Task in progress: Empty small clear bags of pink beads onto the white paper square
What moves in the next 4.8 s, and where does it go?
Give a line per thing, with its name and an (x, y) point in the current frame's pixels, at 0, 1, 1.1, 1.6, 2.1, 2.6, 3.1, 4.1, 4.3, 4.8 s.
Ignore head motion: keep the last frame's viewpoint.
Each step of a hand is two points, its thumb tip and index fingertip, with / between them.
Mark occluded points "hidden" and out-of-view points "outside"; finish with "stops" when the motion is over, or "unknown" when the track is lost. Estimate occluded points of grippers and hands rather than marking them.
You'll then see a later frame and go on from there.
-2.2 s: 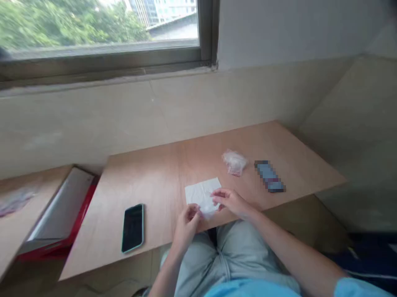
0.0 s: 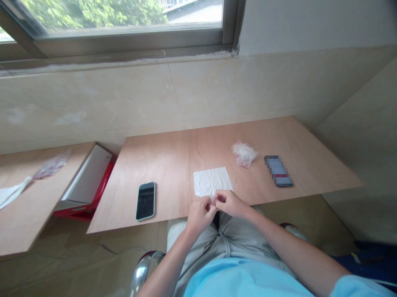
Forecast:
small clear plastic bag: (213, 202) (212, 201) (213, 200) (213, 202) (214, 207) (208, 196) (206, 182) (210, 180) (208, 179) (207, 178)
left hand: (212, 207)/(209, 212) (222, 208)/(215, 190) (221, 206)/(215, 189) (221, 206)/(220, 201) (220, 207)/(221, 209) (213, 202)/(212, 199) (207, 188)/(204, 180) (206, 184)/(207, 175) (205, 184)/(204, 175) (204, 175)/(204, 175)
right hand: (217, 204)/(217, 205) (217, 200)/(218, 197) (218, 198)/(216, 198) (215, 205)/(212, 202) (216, 209)/(211, 208) (219, 194)/(213, 191) (207, 191)/(209, 171) (211, 187)/(213, 167) (217, 184)/(216, 166) (217, 185)/(214, 168)

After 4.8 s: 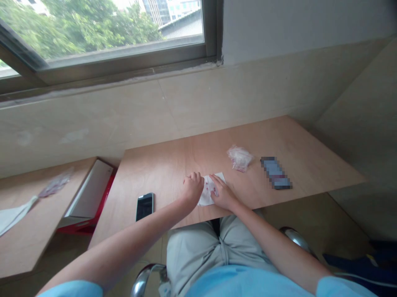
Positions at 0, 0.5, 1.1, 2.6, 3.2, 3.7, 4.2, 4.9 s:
small clear plastic bag: (203, 186) (191, 181) (185, 173) stops
small clear plastic bag: hidden hidden hidden (240, 156) (219, 205) (213, 215) (215, 219) (216, 214)
left hand: (200, 182)/(201, 182) (194, 175)/(197, 175) (187, 175)/(183, 166) (190, 186)/(190, 181) (212, 207)/(213, 211) (212, 208)/(213, 215) (214, 222)/(213, 227) (220, 225)/(215, 203)
right hand: (214, 192)/(209, 175) (207, 194)/(205, 180) (219, 199)/(221, 197) (244, 157)/(243, 160) (219, 205)/(220, 206) (212, 213)/(214, 217) (218, 221)/(218, 223) (218, 213)/(219, 215)

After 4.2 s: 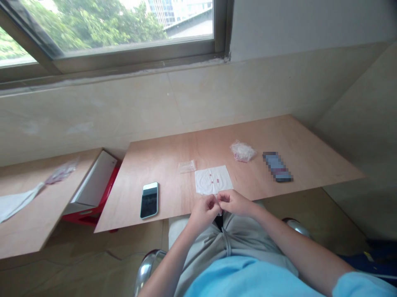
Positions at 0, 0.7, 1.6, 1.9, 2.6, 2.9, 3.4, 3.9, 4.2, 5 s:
small clear plastic bag: (218, 204) (220, 199) (214, 201) (212, 202) (210, 205) (210, 203) (203, 180) (208, 179) stops
left hand: (218, 207)/(217, 211) (223, 209)/(219, 189) (210, 190)/(220, 199) (213, 190)/(221, 202) (215, 195)/(219, 201) (215, 196)/(217, 196) (208, 186)/(203, 178) (210, 184)/(208, 175) (209, 184)/(210, 174) (204, 183)/(207, 175)
right hand: (221, 206)/(222, 207) (222, 199)/(222, 201) (218, 201)/(212, 198) (220, 202)/(215, 203) (219, 196)/(216, 199) (220, 196)/(217, 197) (218, 182)/(214, 170) (212, 184)/(210, 170) stops

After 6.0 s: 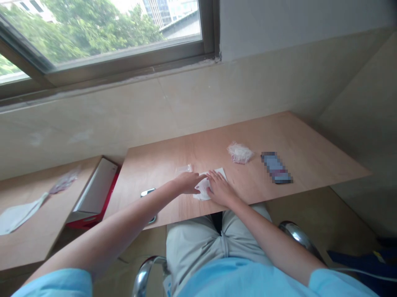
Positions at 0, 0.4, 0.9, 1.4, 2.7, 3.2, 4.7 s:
small clear plastic bag: (202, 185) (202, 185) (204, 185) (204, 185) (186, 184) (184, 178) (185, 168)
left hand: (199, 192)/(206, 178) (195, 187)/(203, 179) (198, 188)/(203, 181) (197, 188)/(204, 179) (181, 182)/(181, 175) (179, 183)/(181, 186) (188, 169)/(184, 167)
right hand: (209, 188)/(207, 175) (209, 188)/(207, 174) (210, 188)/(207, 174) (210, 188)/(208, 174) (193, 181)/(195, 183) (193, 180)/(195, 181) (241, 149)/(240, 149)

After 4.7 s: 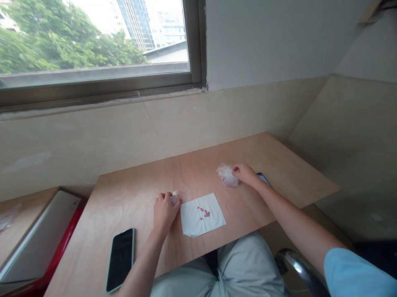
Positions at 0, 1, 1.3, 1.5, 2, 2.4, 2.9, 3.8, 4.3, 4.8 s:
small clear plastic bag: (228, 173) (207, 258) (209, 251) (208, 253) (208, 253) (204, 247) (206, 248) (204, 256) (205, 250) (191, 224)
left hand: (179, 199)/(174, 196) (207, 244)/(206, 261) (206, 243)/(206, 258) (207, 248)/(207, 259) (209, 245)/(210, 256) (204, 254)/(202, 264) (216, 260)/(207, 233) (208, 243)/(214, 240) (212, 250)/(212, 240) (196, 228)/(193, 218)
right hand: (234, 173)/(233, 172) (204, 256)/(204, 258) (205, 249)/(206, 255) (208, 250)/(209, 254) (209, 249)/(209, 250) (212, 249)/(211, 251) (210, 245)/(211, 241) (212, 248)/(206, 250) (217, 258)/(202, 247) (214, 219)/(208, 204)

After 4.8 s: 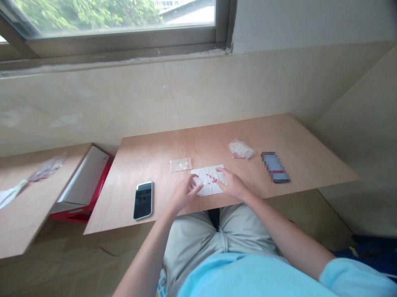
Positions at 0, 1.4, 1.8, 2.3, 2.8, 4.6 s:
small clear plastic bag: (198, 181) (185, 165) (190, 163) (205, 175) (190, 162) (179, 162)
left hand: (202, 185)/(200, 178) (181, 161)/(186, 158) (194, 165)/(197, 162) (200, 177)/(204, 175) (197, 171)/(198, 167) (201, 188)/(204, 186)
right hand: (218, 182)/(214, 169) (209, 186)/(208, 168) (210, 185)/(208, 169) (210, 186)/(208, 170) (210, 186)/(208, 170) (238, 146)/(237, 147)

